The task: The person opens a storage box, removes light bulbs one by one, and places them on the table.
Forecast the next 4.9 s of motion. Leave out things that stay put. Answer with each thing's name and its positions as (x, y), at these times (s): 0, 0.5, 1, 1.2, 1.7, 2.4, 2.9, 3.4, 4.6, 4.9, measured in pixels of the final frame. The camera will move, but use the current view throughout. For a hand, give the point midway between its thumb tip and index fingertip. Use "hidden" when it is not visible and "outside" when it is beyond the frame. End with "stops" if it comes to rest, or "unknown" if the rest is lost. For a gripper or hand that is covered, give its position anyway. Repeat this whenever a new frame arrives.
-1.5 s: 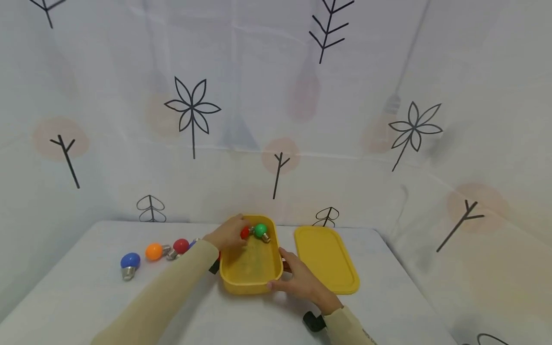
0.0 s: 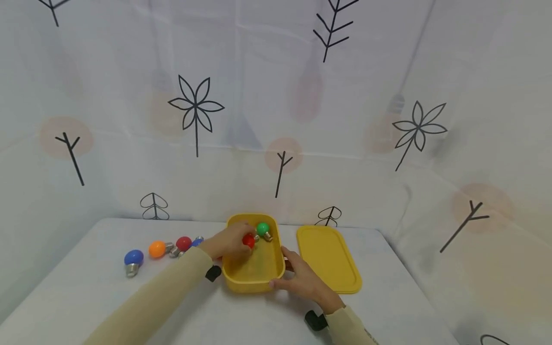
red light bulb: (249, 241) (234, 240) (211, 250) (205, 256) (202, 264) (205, 268) (206, 270) (216, 276) stops
left hand: (261, 245) (247, 245) (224, 254) (217, 259) (215, 267) (216, 272) (217, 271) (225, 260) (271, 231) (277, 229)

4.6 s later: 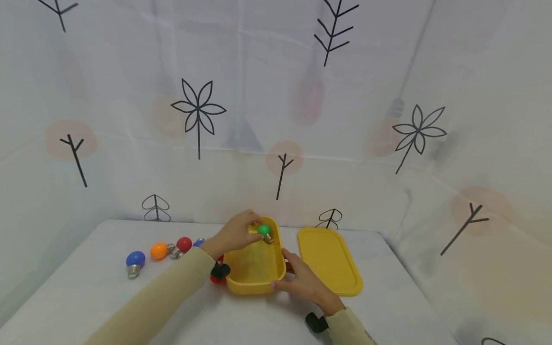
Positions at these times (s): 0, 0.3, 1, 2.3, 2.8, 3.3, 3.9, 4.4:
left hand: (272, 233) (278, 231) (280, 236) (281, 245) (281, 244) (280, 245) (277, 242) (269, 235)

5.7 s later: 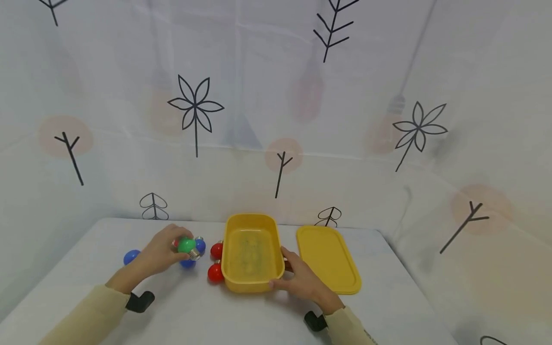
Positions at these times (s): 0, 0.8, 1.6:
green light bulb: (188, 247) (164, 262) (165, 266)
left hand: (197, 248) (175, 264) (175, 268)

